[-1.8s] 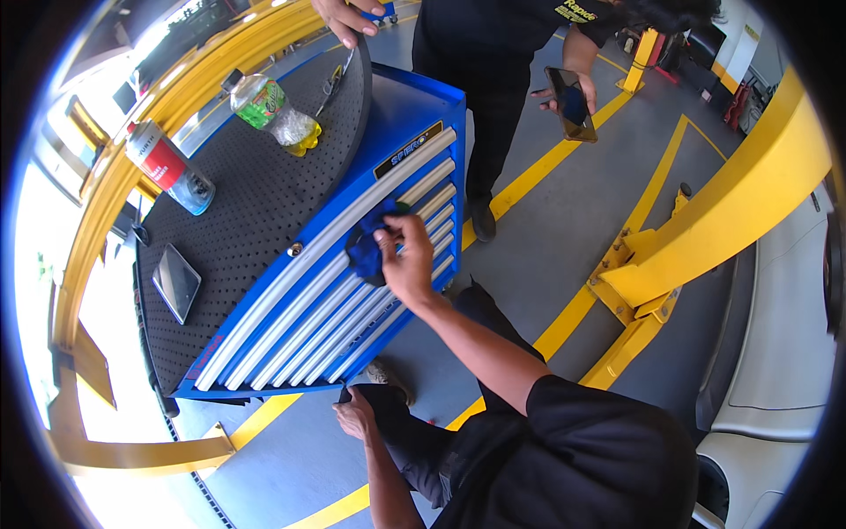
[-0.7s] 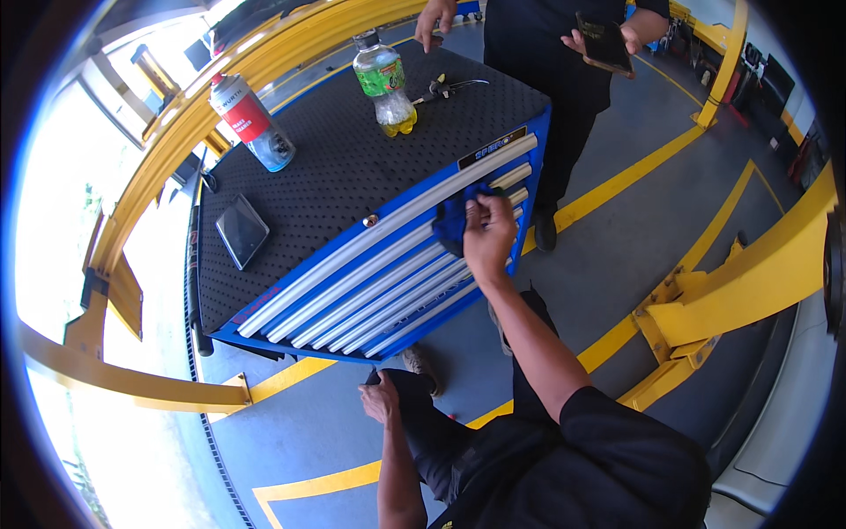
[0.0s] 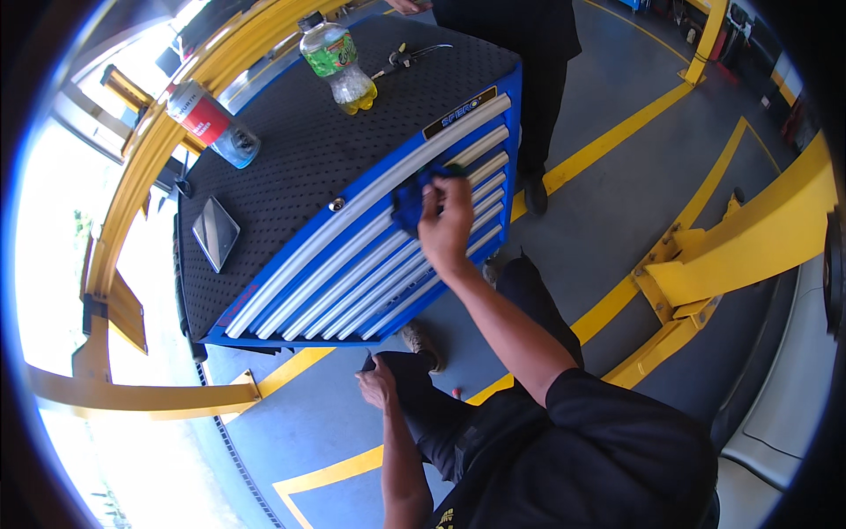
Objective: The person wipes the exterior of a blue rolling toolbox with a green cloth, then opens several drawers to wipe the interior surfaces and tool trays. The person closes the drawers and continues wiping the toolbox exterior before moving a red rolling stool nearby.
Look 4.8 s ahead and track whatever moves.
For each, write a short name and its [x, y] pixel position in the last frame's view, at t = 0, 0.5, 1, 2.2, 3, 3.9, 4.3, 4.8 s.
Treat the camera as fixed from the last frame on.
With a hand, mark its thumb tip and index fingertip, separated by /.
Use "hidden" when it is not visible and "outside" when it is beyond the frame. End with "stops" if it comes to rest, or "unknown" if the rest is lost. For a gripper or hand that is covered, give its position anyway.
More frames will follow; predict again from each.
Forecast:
blue and green cloth: [416, 201] [522, 131] [503, 157] [507, 141] [501, 140] [253, 358] [329, 345] [416, 255]
right hand: [428, 188]/[435, 183] [539, 123]/[543, 121] [516, 144]/[518, 139] [517, 133]/[514, 126] [518, 117]/[520, 116] [254, 345]/[250, 349] [333, 343]/[328, 341] [424, 221]/[403, 220]

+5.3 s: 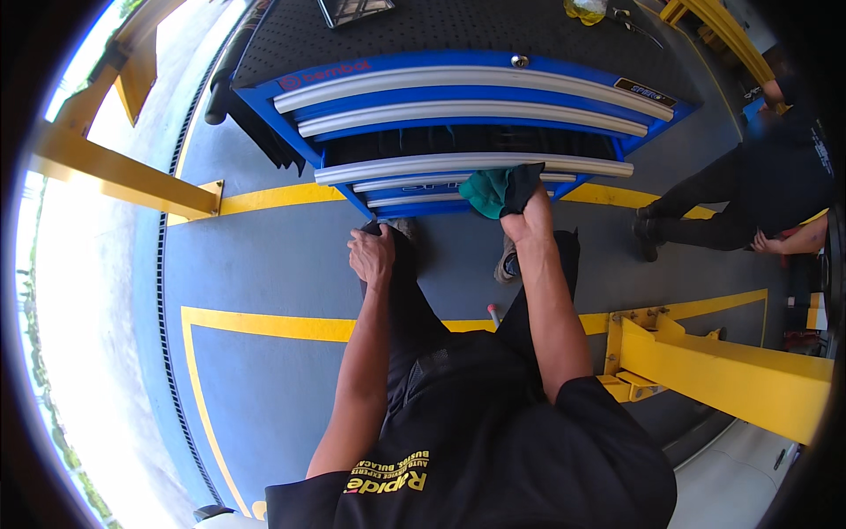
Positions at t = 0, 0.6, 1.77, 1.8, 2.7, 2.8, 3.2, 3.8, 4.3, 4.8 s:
blue and green cloth: [500, 189] [446, 175] [421, 222] [411, 224] [484, 235] [437, 238] [404, 242] [475, 231] [473, 232] [528, 217]
blue toolbox drawer with pliers: [473, 153] [494, 158] [501, 172] [500, 170] [501, 182] [505, 182] [506, 183] [491, 183] stops
left hand: [384, 225]/[360, 236] [379, 222]/[353, 235] [374, 231]/[350, 239] [376, 231]/[351, 238] [374, 227]/[345, 231] [375, 230]/[360, 233] [369, 237]/[353, 240] [385, 264]/[353, 245] [405, 195]/[397, 179] [409, 192]/[392, 172]
right hand: [522, 165]/[509, 158] [441, 169]/[446, 167] [438, 184]/[443, 179] [416, 187]/[420, 181] [493, 193]/[506, 206] [427, 212]/[446, 212] [407, 224]/[422, 225] [483, 202]/[496, 213] [481, 221]/[492, 217] [535, 216]/[541, 201]

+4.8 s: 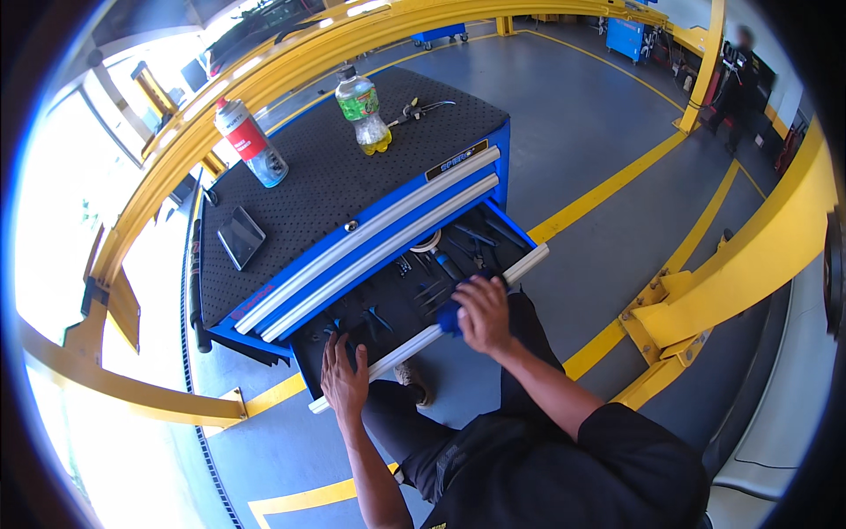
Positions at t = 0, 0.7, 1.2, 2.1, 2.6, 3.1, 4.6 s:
blue and green cloth: [456, 312] [517, 265] [397, 360] [446, 321] [527, 265] [541, 253] [366, 362]
blue toolbox drawer with pliers: [416, 304] [411, 304] [419, 303] [424, 303] [426, 303] [426, 298] [396, 314]
left hand: [360, 345]/[344, 336] [362, 349]/[354, 340] [359, 351]/[354, 342] [355, 352]/[351, 343] [358, 349]/[352, 342] [357, 346]/[352, 338] [415, 334]/[398, 308]
right hand: [461, 308]/[459, 293] [529, 258]/[524, 246] [398, 375]/[382, 354] [454, 331]/[447, 318] [531, 273]/[530, 263] [555, 251]/[554, 242] [444, 264]/[447, 258]

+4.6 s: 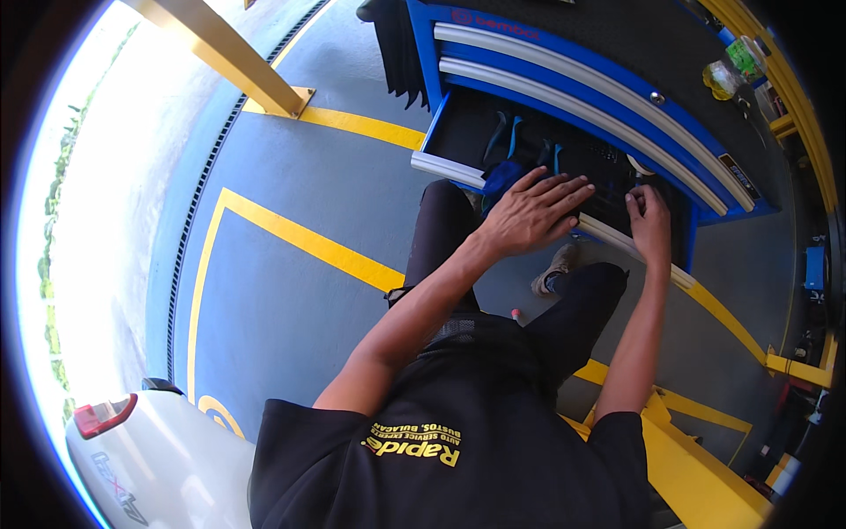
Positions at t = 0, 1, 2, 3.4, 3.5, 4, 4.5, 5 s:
blue and green cloth: [502, 183] [398, 153] [475, 176] [454, 172] [506, 191] [547, 213] [429, 165] [547, 214]
left hand: [570, 215]/[581, 180] [400, 160]/[391, 149] [479, 195]/[479, 180] [455, 185]/[451, 171] [506, 202]/[508, 178] [550, 234]/[561, 200] [441, 177]/[453, 166] [522, 216]/[550, 219]

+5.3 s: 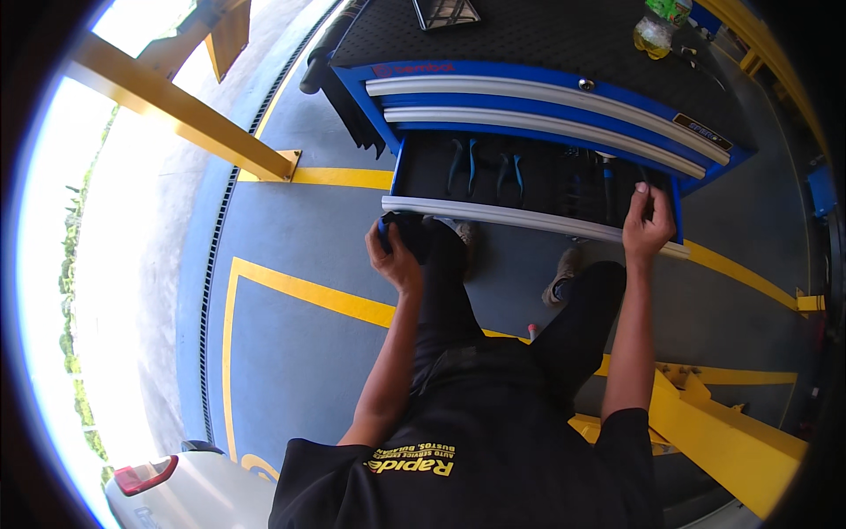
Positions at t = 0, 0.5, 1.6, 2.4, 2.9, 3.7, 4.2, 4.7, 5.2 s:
blue and green cloth: [402, 234] [406, 187] [526, 119] [467, 118] [413, 136] [461, 142] [564, 214] [577, 248] [622, 238]
blue toolbox drawer with pliers: [535, 189] [546, 190] [549, 148] stops
left hand: [391, 224]/[385, 220] [416, 179]/[392, 171] [508, 110]/[460, 100] [435, 107]/[399, 105] [405, 128]/[414, 149] [427, 130]/[438, 139] [545, 191]/[556, 199] [440, 176]/[446, 172] [413, 148]/[423, 146]
right hand: [638, 184]/[638, 188] [610, 270]/[610, 269] [591, 267]/[593, 270] [594, 268]/[596, 271] [591, 267]/[595, 271] [597, 274]/[600, 277] [584, 264]/[585, 263] [600, 246]/[591, 239] [650, 244]/[639, 231]

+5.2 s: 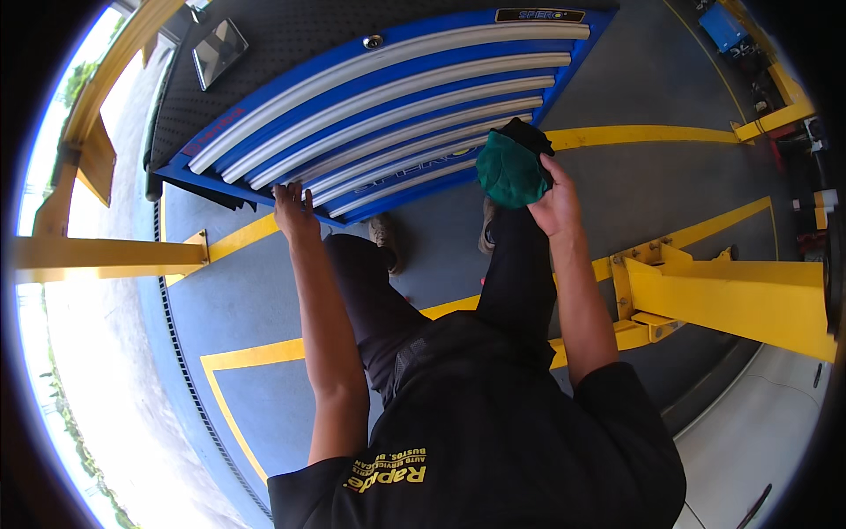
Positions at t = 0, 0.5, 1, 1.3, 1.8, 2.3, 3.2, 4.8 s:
blue and green cloth: [513, 164] [562, 158] [386, 202] [409, 191] [454, 181] [547, 156] [490, 170] [292, 251]
blue toolbox drawer with hammer and screwdrivers: [410, 132] [410, 142] [424, 166] [420, 167] [419, 169] [423, 165] [418, 171] [407, 181]
left hand: [278, 185]/[288, 177] [286, 194]/[295, 187] [303, 238]/[312, 233] [301, 247]/[309, 234] [300, 244]/[307, 236] [302, 244]/[310, 237] [306, 249]/[314, 244] [298, 268]/[315, 235]
right hand: [545, 155]/[529, 148] [557, 160]/[563, 148] [387, 227]/[364, 201] [421, 221]/[393, 199] [447, 212]/[435, 183] [532, 182]/[542, 150] [499, 186]/[496, 177] [302, 259]/[295, 251]

